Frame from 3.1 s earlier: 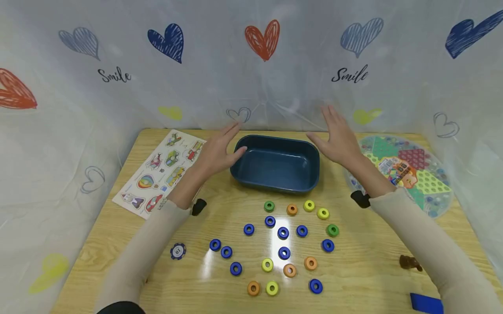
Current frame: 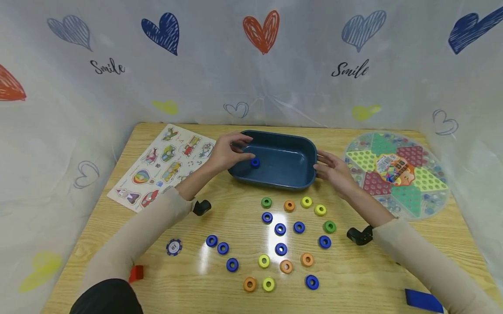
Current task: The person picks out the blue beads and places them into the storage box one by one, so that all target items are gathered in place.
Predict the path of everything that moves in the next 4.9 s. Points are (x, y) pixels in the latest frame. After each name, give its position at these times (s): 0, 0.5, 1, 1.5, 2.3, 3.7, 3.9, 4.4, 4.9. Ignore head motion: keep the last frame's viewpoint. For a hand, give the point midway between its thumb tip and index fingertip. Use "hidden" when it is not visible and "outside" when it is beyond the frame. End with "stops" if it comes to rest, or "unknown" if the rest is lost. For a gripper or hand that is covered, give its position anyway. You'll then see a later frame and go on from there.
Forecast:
blue ring bead: (212, 241) (212, 241) (212, 241) (212, 244) (237, 188) (300, 170) stops
left hand: (251, 148) (230, 185) (215, 233) (213, 246) (236, 189) (256, 157) (249, 180) (224, 243) (223, 254)

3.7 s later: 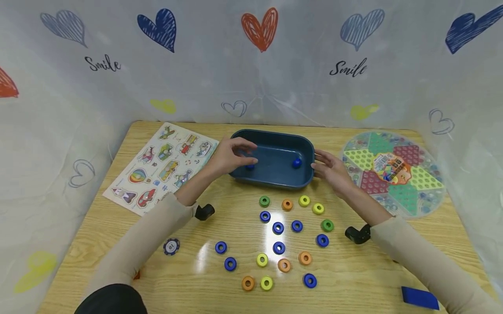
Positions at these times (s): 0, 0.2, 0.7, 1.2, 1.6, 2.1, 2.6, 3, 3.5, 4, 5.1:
blue ring bead: (221, 248) (221, 248) (221, 248) (220, 251) (222, 240) (242, 183) (255, 152) (260, 154) stops
left hand: (254, 156) (247, 179) (222, 242) (221, 253) (223, 243) (241, 186) (255, 153) (260, 151) (249, 167) (230, 225) (233, 267)

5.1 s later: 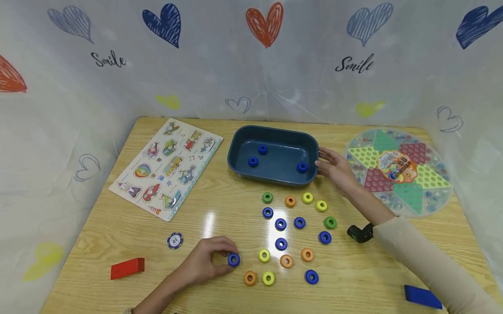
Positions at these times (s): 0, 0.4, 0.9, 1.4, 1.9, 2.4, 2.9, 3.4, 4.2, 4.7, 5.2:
blue ring bead: (233, 259) (245, 215) (267, 152) (272, 165) stops
blue ring bead: (268, 213) (268, 213) (268, 213) (268, 213) (268, 213) (268, 213) (271, 217) (275, 195) (285, 149) (280, 158) (280, 158)
left hand: (235, 262) (245, 218) (267, 154) (274, 148) (267, 178) (267, 212) (272, 220) (275, 199) (285, 149) (271, 137) (230, 142)

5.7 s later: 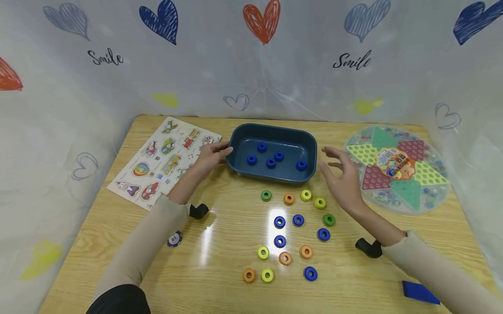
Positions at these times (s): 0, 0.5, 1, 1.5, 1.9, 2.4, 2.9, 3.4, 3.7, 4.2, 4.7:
blue ring bead: (280, 222) (280, 222) (279, 227) (278, 188) (289, 146) (296, 152) stops
blue ring bead: (298, 220) (298, 220) (298, 220) (298, 220) (298, 220) (298, 220) (298, 220) (298, 220) (298, 220) (300, 225) (295, 173)
right hand: (318, 157) (276, 224) (275, 231) (276, 191) (288, 147) (290, 144) (291, 160) (296, 202) (297, 225) (297, 228) (292, 177)

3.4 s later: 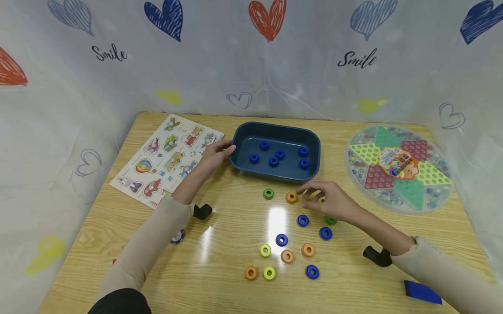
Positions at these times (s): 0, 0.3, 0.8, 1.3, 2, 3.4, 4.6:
blue ring bead: (303, 220) (303, 220) (303, 223) (299, 172) (287, 158) stops
blue ring bead: (281, 240) (281, 240) (281, 240) (281, 240) (281, 240) (279, 247) (286, 211)
orange ring bead: (287, 256) (287, 256) (287, 256) (287, 256) (287, 256) (287, 258) (287, 268)
right hand: (299, 201) (299, 223) (299, 226) (295, 176) (292, 146) (278, 249) (281, 215)

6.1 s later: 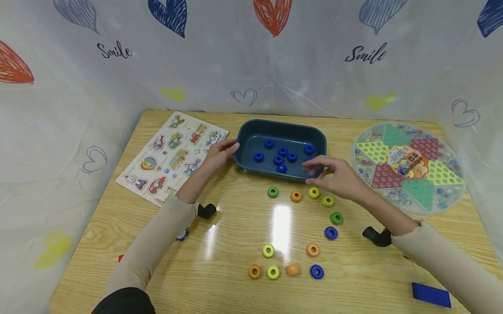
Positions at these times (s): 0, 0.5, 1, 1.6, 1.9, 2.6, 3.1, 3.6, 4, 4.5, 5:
blue ring bead: (331, 233) (331, 233) (332, 234) (328, 229) (324, 213) (300, 159) (293, 172) stops
right hand: (303, 175) (318, 236) (327, 237) (324, 233) (319, 217) (297, 162) (296, 158) (303, 175) (315, 229) (315, 276) (315, 285)

